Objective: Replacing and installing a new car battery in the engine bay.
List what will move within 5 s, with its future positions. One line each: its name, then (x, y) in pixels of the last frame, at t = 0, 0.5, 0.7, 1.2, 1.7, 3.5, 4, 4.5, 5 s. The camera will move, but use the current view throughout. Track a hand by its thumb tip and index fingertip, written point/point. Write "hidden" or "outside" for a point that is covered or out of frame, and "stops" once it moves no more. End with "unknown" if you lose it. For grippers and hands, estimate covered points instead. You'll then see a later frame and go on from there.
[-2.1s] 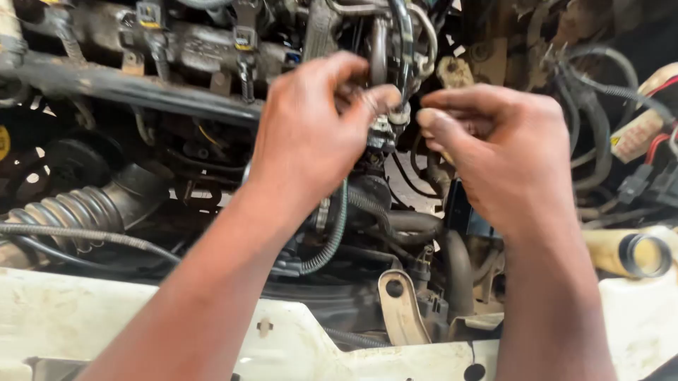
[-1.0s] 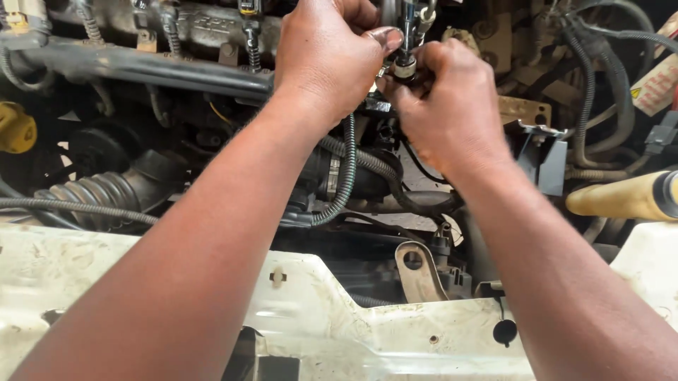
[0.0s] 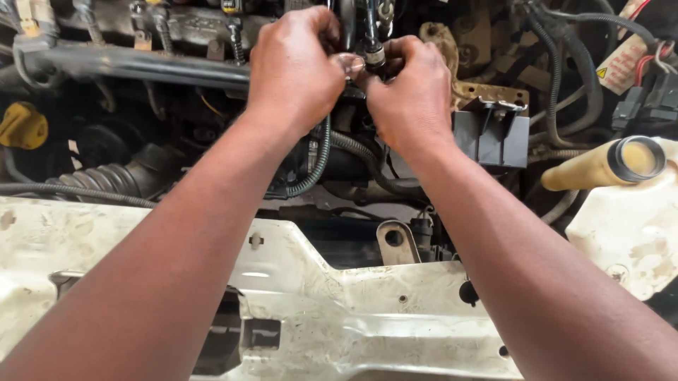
left hand: (358, 60)/(336, 44) (349, 78)/(336, 47) (343, 71)/(337, 41) (338, 70)/(342, 51) (349, 80)/(331, 61) (345, 105)/(334, 74) (350, 94)/(339, 68) stops
right hand: (359, 73)/(385, 58) (366, 85)/(386, 64) (363, 93)/(378, 63) (364, 97)/(378, 69) (359, 93)/(373, 82) unknown

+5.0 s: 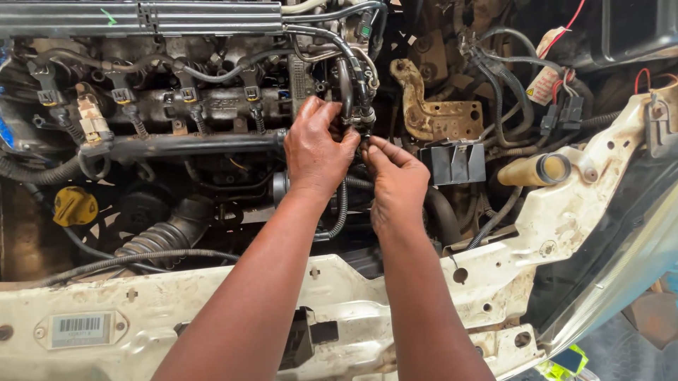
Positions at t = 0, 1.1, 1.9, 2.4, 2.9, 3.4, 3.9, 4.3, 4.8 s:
left hand: (353, 132)/(342, 112) (358, 131)/(346, 113) (358, 136)/(347, 117) (368, 132)/(355, 113) (380, 136)/(369, 115) (377, 137)/(366, 115) (360, 153)/(348, 135) (359, 154)/(346, 134) (353, 164)/(342, 142)
right hand: (372, 145)/(372, 136) (370, 137)/(392, 146) (371, 139)/(376, 140) (376, 133)/(371, 138) (384, 141)/(380, 146) (405, 193)/(408, 185) (423, 264)/(418, 258) (416, 271)/(412, 267) (407, 278)/(405, 269)

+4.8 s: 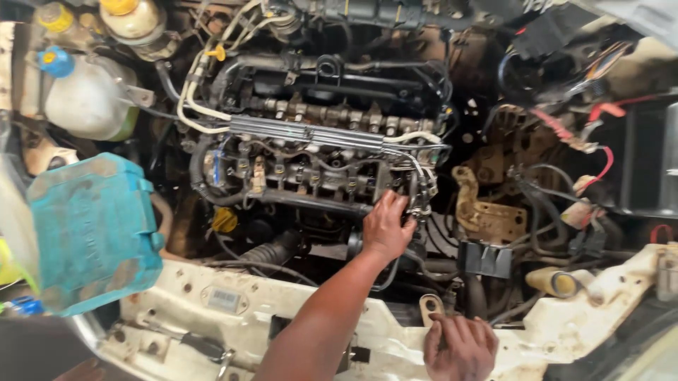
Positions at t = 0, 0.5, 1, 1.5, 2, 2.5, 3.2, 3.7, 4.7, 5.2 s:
socket driver with dark handle: (193, 341) (193, 341) (193, 341) (193, 341) (193, 341) (193, 341) (193, 341) (203, 335) (285, 374) (439, 290)
left hand: (415, 219)/(408, 201) (416, 215)/(409, 198) (425, 215)/(419, 198) (425, 212)/(417, 197) (425, 216)/(418, 202) (419, 201)/(402, 196) (372, 231)/(365, 211) (213, 325)/(210, 343) outside/(270, 374) (345, 291)/(339, 272)
right hand: (440, 320)/(440, 313) (442, 319)/(442, 314) (442, 303)/(444, 299) (444, 318)/(448, 313) (457, 324)/(460, 325) (437, 316)/(442, 315) (440, 320)/(444, 320) (439, 321)/(443, 318) outside (430, 292)/(441, 280)

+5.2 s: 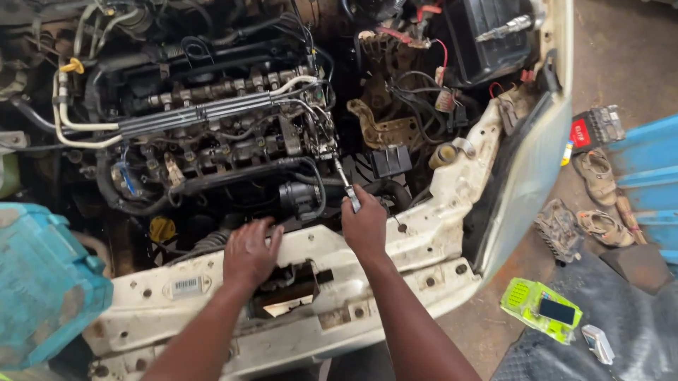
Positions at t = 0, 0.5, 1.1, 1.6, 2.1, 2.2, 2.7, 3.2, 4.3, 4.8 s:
socket driver with dark handle: (347, 187) (333, 171) (331, 168) (334, 170) (333, 168) (330, 163) (333, 167) (334, 169) stops
right hand: (346, 198)/(353, 188) (336, 197)/(344, 182) (335, 192)/(344, 178) (339, 193)/(345, 181) (337, 192)/(345, 177) (337, 190)/(345, 174) (340, 181)/(345, 176) (344, 180)/(347, 176) (343, 181)/(358, 169) (349, 175)/(356, 175)

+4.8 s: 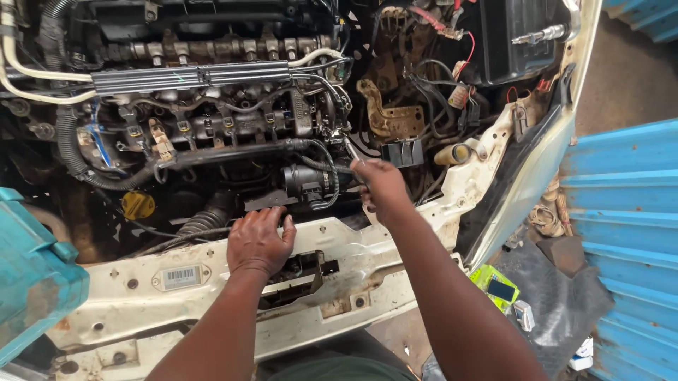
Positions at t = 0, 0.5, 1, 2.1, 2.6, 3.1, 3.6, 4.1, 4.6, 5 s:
socket driver with dark handle: (357, 162) (358, 160) (359, 157) (359, 157) (362, 156) (362, 157) (354, 156) (355, 159) (357, 147) (358, 150)
right hand: (359, 161)/(364, 162) (361, 162)/(366, 159) (365, 154)/(361, 160) (354, 155)/(365, 153) (365, 155)/(361, 158) (365, 160)/(368, 151) (360, 143)/(354, 158) (352, 153)/(362, 144) (357, 146)/(356, 146) (355, 152)/(366, 143)

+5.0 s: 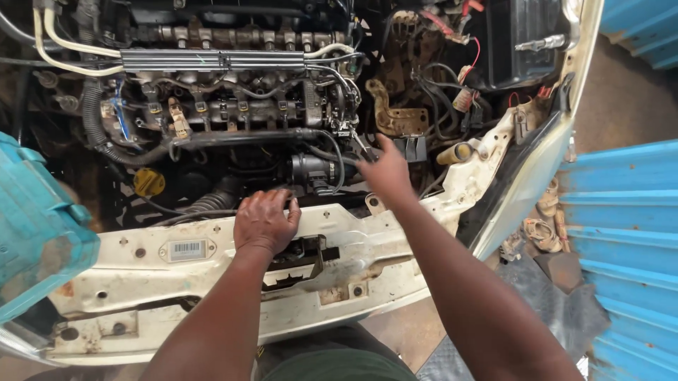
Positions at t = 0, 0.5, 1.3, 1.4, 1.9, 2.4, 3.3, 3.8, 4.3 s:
right hand: (363, 151)/(374, 145) (366, 156)/(374, 147) (372, 142)/(372, 145) (373, 143)/(370, 147) (371, 146)/(361, 149) (352, 151)/(371, 139) (362, 149)/(368, 153) (367, 142)/(363, 154) (353, 146)/(373, 136)

